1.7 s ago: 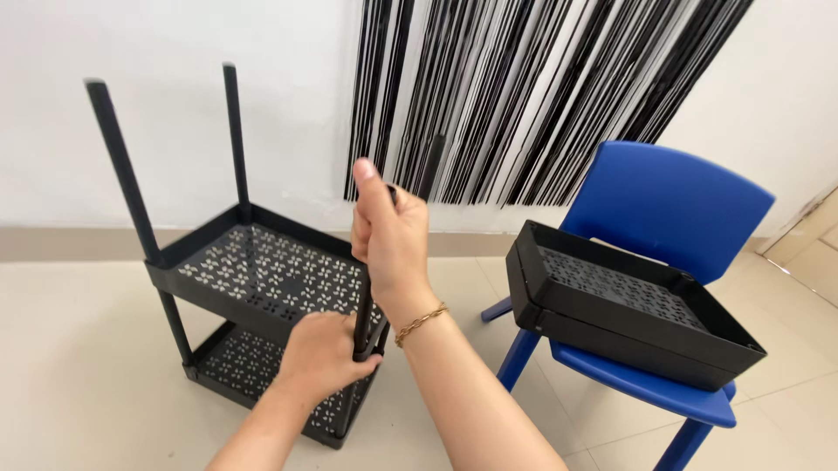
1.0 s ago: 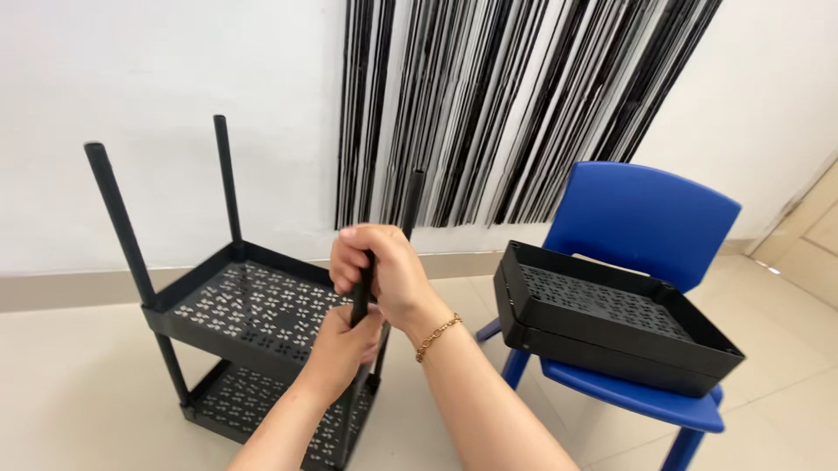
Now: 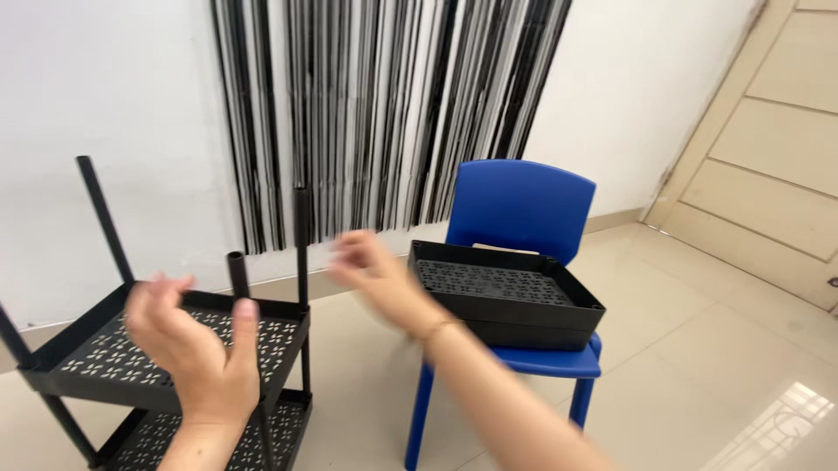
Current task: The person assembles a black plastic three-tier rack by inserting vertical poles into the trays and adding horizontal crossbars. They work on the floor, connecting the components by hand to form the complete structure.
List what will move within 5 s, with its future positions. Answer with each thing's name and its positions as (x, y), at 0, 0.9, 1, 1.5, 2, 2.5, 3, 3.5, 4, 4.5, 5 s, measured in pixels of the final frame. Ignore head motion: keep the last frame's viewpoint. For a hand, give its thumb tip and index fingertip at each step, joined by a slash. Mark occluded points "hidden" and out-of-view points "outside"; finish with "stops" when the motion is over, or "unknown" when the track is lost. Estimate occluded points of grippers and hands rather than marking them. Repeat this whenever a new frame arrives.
black plastic tiered rack: (157, 360) (157, 360) (157, 360) (157, 360) (157, 360) (156, 344) (161, 359) (152, 360) (162, 357) (173, 367) (181, 354)
black perforated tray: (503, 285) (513, 273) (520, 245) (290, 79) (96, 155) (166, 171) (175, 174) (171, 181) (160, 171) (174, 191) (172, 181)
left hand: (245, 305)/(177, 283) (439, 276)/(423, 261) (443, 246)/(425, 230) (73, 1)/(87, 18) outside outside outside outside outside outside outside
right hand: (331, 270)/(334, 252) (604, 305)/(596, 310) (614, 286)/(604, 288) (434, 172)/(461, 140) (201, 226)/(279, 170) (334, 164)/(331, 179) (355, 168)/(341, 185) (352, 176)/(343, 191) (348, 180)/(329, 176) (345, 176)/(340, 191) (349, 171)/(342, 185)

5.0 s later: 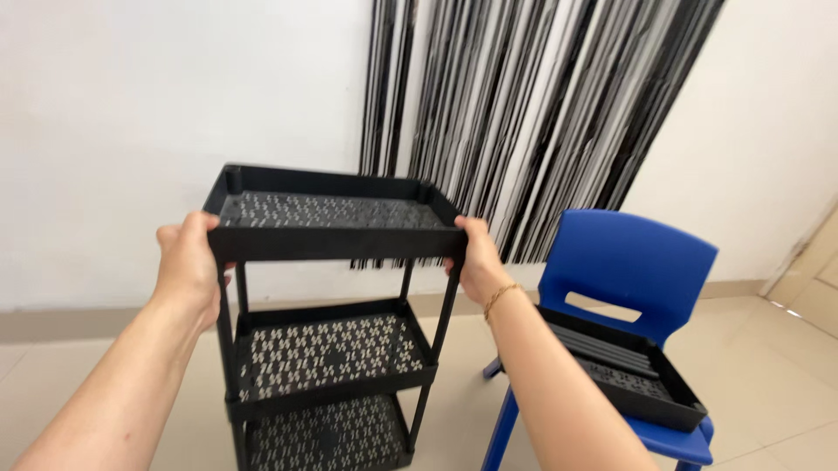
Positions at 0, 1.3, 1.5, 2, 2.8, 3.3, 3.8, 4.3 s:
black plastic tiered rack: (334, 356) (303, 350) (309, 367) (298, 373) (302, 357) (292, 362) (278, 363) (272, 359)
black perforated tray: (334, 216) (320, 215) (300, 214) (310, 217) (312, 219) (294, 214) stops
left hand: (208, 216)/(197, 224) (274, 233)/(291, 230) (379, 262)/(378, 218) (394, 267)/(397, 237) (193, 277)/(222, 230) (427, 269)/(422, 228) (423, 270)/(419, 231) (434, 268)/(419, 241)
right hand: (465, 217)/(457, 228) (378, 298)/(377, 287) (363, 294)/(365, 287) (405, 273)/(382, 218) (467, 261)/(432, 221) (438, 265)/(434, 218) (416, 279)/(413, 262) (418, 206)/(405, 213)

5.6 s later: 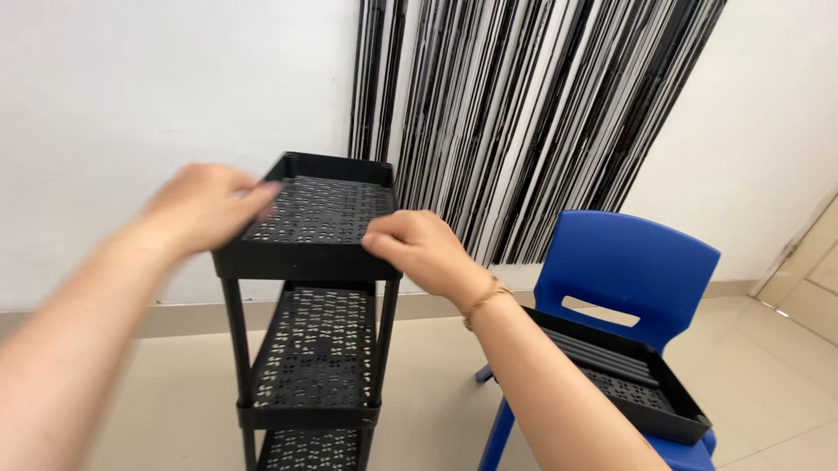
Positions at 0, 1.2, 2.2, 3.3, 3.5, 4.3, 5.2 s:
black plastic tiered rack: (318, 353) (313, 363) (331, 356) (321, 368) (333, 376) (299, 377) (315, 361)
black perforated tray: (318, 216) (340, 216) (284, 220) (320, 227) (325, 217) (330, 226) (319, 229)
left hand: (277, 197)/(264, 212) (322, 167)/(331, 218) (424, 228)/(398, 218) (325, 227)/(296, 250) (395, 238)/(371, 262) (239, 197)/(218, 222) (197, 219)/(205, 194)
right hand: (369, 245)/(370, 249) (280, 259)/(291, 228) (385, 254)/(392, 245) (412, 256)/(415, 246) (404, 262)/(416, 258) (309, 273)/(311, 220) (449, 239)/(440, 203)

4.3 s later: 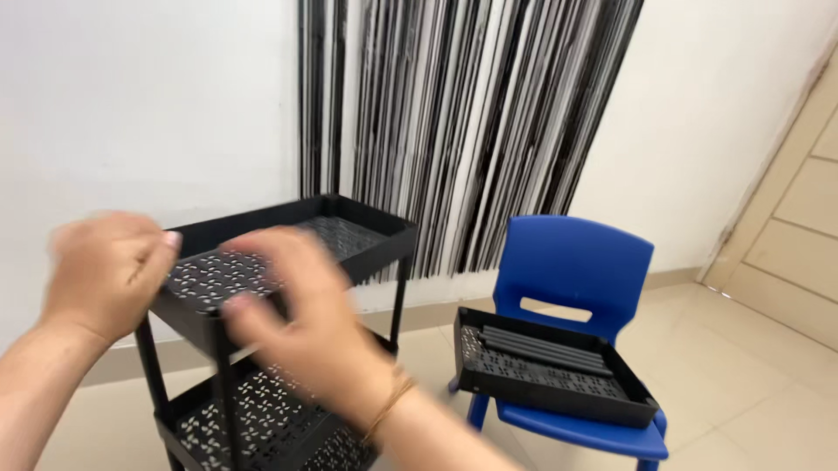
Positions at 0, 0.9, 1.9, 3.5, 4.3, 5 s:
black plastic tiered rack: (262, 412) (279, 393) (333, 356) (286, 391) (56, 412) (122, 449)
black perforated tray: (281, 258) (273, 260) (263, 253) (254, 261) (265, 395) (297, 419)
black plastic pole: hidden hidden hidden (460, 244) (359, 380) (385, 414)
left hand: (186, 237)/(167, 263) (147, 261)/(155, 235) (343, 230)/(333, 206) (64, 257)/(71, 274) (258, 369)/(218, 374) (321, 427)/(267, 408)
right hand: (253, 310)/(252, 257) (406, 257)/(396, 222) (462, 242)/(475, 204) (447, 235)/(439, 248) (353, 378)/(347, 383) (355, 417)/(359, 417)

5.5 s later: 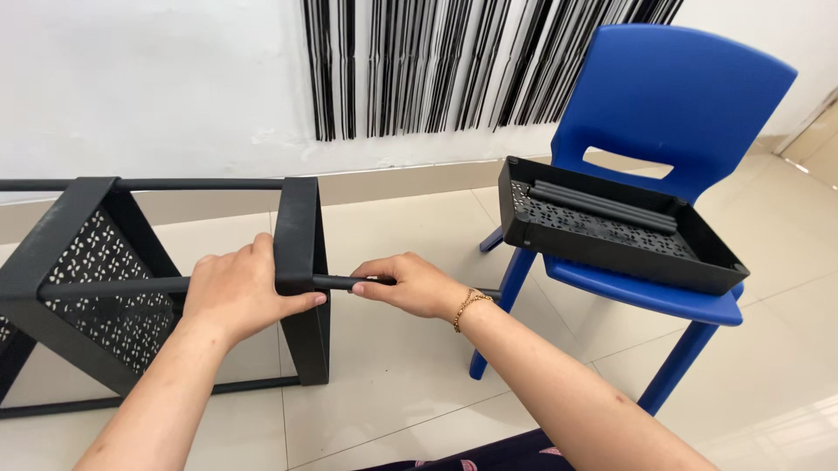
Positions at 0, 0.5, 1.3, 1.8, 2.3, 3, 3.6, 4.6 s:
black plastic tiered rack: (92, 288) (95, 289) (102, 284) (99, 286) (88, 286) (95, 291) (138, 323) (146, 308)
black perforated tray: (304, 277) (304, 278) (298, 270) (301, 277) (295, 279) (277, 276) (293, 294) (298, 288)
black plastic pole: (406, 287) (410, 273) (403, 269) (390, 272) (372, 278) (369, 346) (369, 368) (369, 368)
left hand: (322, 306)/(262, 265) (321, 304)/(261, 266) (316, 298)/(258, 269) (320, 306)/(259, 270) (317, 306)/(259, 271) (275, 297)/(240, 288) (292, 307)/(280, 284) (316, 362)/(280, 273)
right hand: (357, 289)/(354, 288) (354, 286)/(354, 274) (337, 287)/(340, 270) (331, 281)/(362, 289) (317, 275)/(350, 298) (313, 366)/(329, 355) (388, 310)/(382, 306) (597, 170)/(597, 160)

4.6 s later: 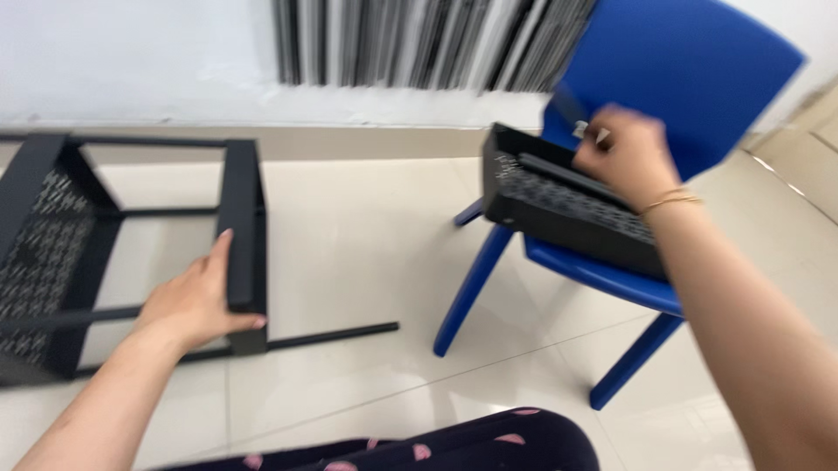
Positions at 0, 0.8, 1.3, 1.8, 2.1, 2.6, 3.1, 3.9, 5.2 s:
black plastic tiered rack: (52, 262) (13, 253) (7, 259) (9, 249) (5, 250) outside outside outside outside
black perforated tray: (245, 246) (235, 243) (229, 245) (233, 237) (233, 231) (217, 228) (203, 235) (220, 237) (216, 225)
black plastic pole: (592, 131) (324, 296) (308, 289) (317, 285) (315, 325) stops
black plastic pole: hidden hidden hidden hidden hidden hidden hidden (568, 189) (330, 217)
left hand: (262, 328)/(222, 228) (256, 317)/(217, 233) (263, 321)/(213, 231) (257, 331)/(218, 231) (258, 334)/(220, 241) (187, 307)/(174, 272) (223, 246)/(178, 194) (236, 253)/(180, 186) (243, 249)/(169, 192)
right hand: (582, 135)/(584, 123) (293, 308)/(296, 305) (264, 308)/(269, 294) (271, 306)/(296, 298) (230, 239)/(227, 253) (211, 300)/(219, 273) (275, 297)/(267, 258) (573, 200)/(578, 180) (274, 240)/(266, 221)

